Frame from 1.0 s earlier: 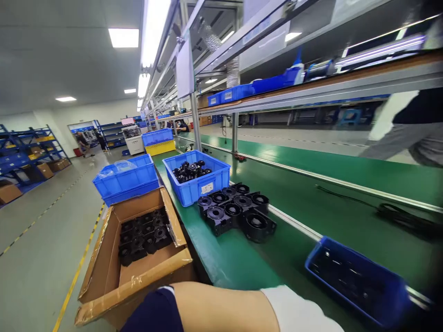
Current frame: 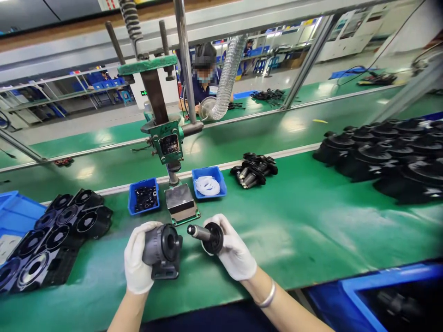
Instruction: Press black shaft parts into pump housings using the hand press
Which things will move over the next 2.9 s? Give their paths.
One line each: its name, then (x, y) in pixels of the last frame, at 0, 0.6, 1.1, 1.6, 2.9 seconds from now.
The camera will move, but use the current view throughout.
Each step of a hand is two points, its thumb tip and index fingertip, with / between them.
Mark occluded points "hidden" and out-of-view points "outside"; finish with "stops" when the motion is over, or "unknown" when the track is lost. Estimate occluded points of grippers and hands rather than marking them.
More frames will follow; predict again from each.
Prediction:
black pump housing: (163, 250) (167, 255) (178, 257) (178, 258) (179, 246)
black shaft with impeller disc: (206, 236) (195, 248) (198, 252) hidden (179, 237)
left hand: (144, 232)/(154, 227) (154, 242)/(160, 238) (167, 250)/(174, 242) unknown
right hand: (215, 240)/(218, 230) (203, 253)/(209, 243) (202, 266)/(200, 251) (183, 261)/(178, 239) (194, 239)/(188, 226)

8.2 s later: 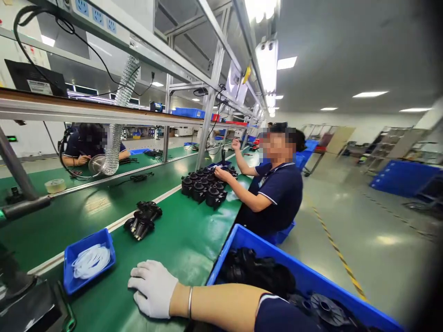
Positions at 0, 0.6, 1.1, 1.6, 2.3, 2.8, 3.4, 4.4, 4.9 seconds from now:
white sealing ring: hidden hidden hidden hidden (86, 239) outside outside hidden hidden
right hand: (134, 297)/(129, 288) (120, 302)/(110, 301) (119, 282)/(109, 283) (85, 245)/(87, 246) (90, 234)/(91, 236) outside outside (238, 248)/(236, 257) unknown

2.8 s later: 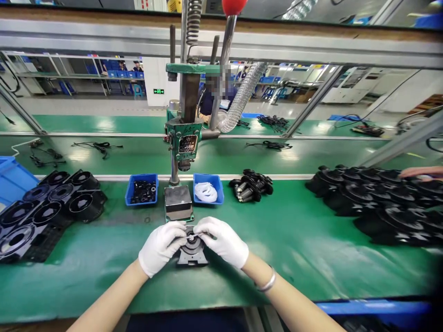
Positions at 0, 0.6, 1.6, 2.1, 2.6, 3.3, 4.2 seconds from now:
white sealing ring: (190, 231) (190, 246) hidden hidden hidden hidden hidden
black ribbed pump cover: hidden hidden hidden hidden (368, 309) (217, 242) (199, 237)
left hand: (183, 240)/(186, 238) (177, 260)/(180, 255) unknown
right hand: (199, 232)/(194, 235) (195, 267)/(201, 260) outside unknown

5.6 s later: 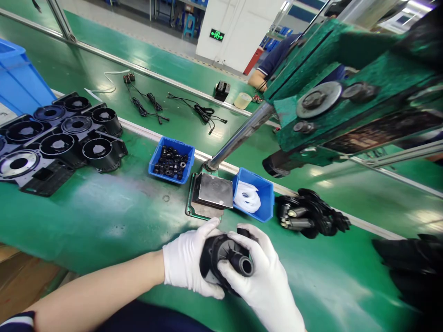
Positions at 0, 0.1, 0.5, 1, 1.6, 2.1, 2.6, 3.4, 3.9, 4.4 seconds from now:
black pump housing: (212, 266) (212, 266) (227, 279) (243, 196) (237, 185) (238, 189) (237, 188) (220, 266) (206, 275) (204, 273)
black ribbed pump cover: (232, 258) (232, 258) (246, 267) (246, 180) (240, 168) (241, 175) (240, 173) (221, 245) (214, 263) (210, 263)
left hand: (220, 299)/(222, 217) (218, 301)/(228, 228) (217, 286)/(241, 250) (236, 211)/(243, 166) (225, 204)/(230, 159) (233, 206)/(236, 161) (233, 206)/(233, 159) (204, 272)/(223, 218) (175, 289)/(206, 235) (176, 288)/(201, 233)
right hand: (224, 257)/(231, 237) (224, 256)/(232, 235) (240, 262)/(246, 217) unknown

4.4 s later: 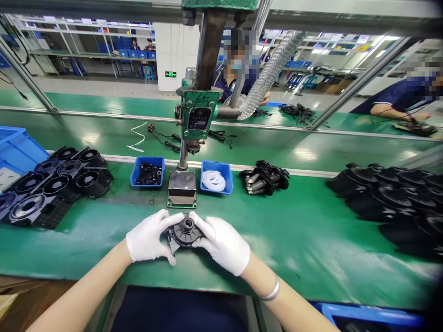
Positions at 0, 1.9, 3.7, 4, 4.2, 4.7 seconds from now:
black pump housing: (184, 237) (248, 236) (411, 203) stops
black ribbed pump cover: (187, 229) (255, 224) (430, 194) stops
left hand: (173, 267)/(182, 215) (255, 241)/(243, 217) unknown
right hand: (192, 241)/(190, 214) (258, 234)/(262, 217) (420, 228)/(427, 218) (354, 211)/(360, 201) (352, 207)/(363, 200) (276, 192)/(283, 189)

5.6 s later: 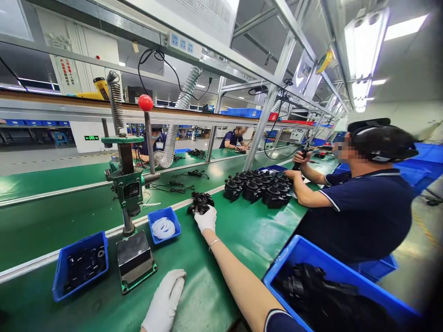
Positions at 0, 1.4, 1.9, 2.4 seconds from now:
bunch of black shaft parts: (201, 206) (211, 215) (191, 211) (195, 211)
right hand: (198, 208)/(205, 205) (203, 205)/(205, 204) (179, 200)/(182, 196) (197, 195)/(196, 193)

